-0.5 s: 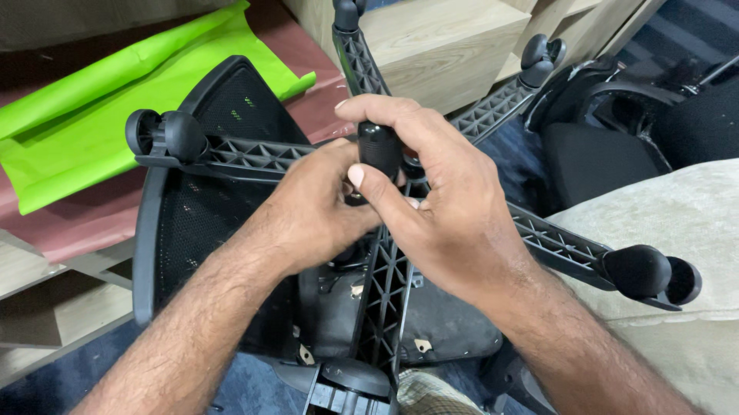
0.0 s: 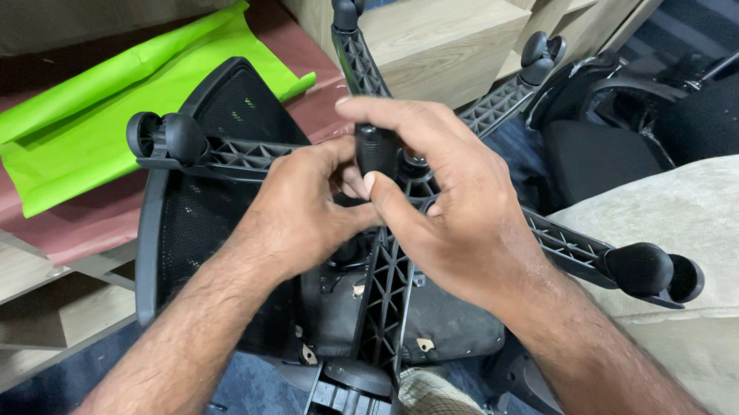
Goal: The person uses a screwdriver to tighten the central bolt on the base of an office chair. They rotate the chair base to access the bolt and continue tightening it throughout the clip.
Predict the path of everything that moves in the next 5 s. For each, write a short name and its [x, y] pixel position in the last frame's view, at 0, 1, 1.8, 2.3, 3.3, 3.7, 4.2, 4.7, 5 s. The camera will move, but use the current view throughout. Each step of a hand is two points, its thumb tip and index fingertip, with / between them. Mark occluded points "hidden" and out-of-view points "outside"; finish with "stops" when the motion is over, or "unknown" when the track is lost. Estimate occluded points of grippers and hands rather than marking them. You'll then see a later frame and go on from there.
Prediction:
black-handled screwdriver: [375, 159] [390, 152] [392, 160] [382, 157] [407, 132] [409, 142] [412, 161] [416, 174] [426, 175]
left hand: [380, 213]/[365, 181] [395, 213]/[402, 149] [395, 215]/[395, 183] [401, 223]/[399, 177] [404, 195]/[404, 165] [411, 204]/[412, 172] [424, 214]/[432, 165] [428, 211]/[427, 172] [412, 224]/[415, 180]
right hand: [371, 178]/[347, 97] [379, 172]/[368, 91] [378, 183]/[361, 107] [370, 190]/[357, 97] [397, 163]/[395, 70] [392, 166]/[391, 78] [393, 180]/[395, 117] [397, 196]/[396, 132] [412, 190]/[410, 134]

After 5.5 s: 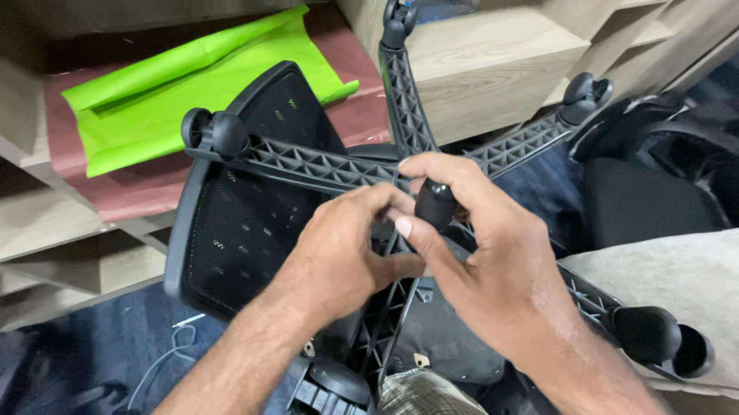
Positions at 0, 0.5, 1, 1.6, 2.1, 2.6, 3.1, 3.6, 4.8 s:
black-handled screwdriver: [433, 207] [478, 197] [485, 225] [434, 219] [391, 207] [377, 213] [392, 235] [392, 221] [401, 218]
black five-legged chair base with casters: [410, 175] [417, 178] [394, 172] [391, 169] [391, 173] [378, 178] [387, 185] stops
left hand: [413, 271]/[405, 221] [386, 307]/[373, 243] [358, 316]/[369, 231] [357, 309]/[369, 232] [344, 319]/[362, 227] [360, 338]/[360, 231] [343, 332]/[360, 240] [351, 331]/[354, 229] [355, 338]/[336, 244]
right hand: [409, 226]/[415, 169] [452, 204]/[471, 173] [470, 240]/[469, 211] [433, 242]/[429, 207] [400, 225]/[370, 195] [382, 217]/[378, 186] [401, 224]/[454, 219] [405, 212]/[430, 195] [393, 237]/[390, 188]

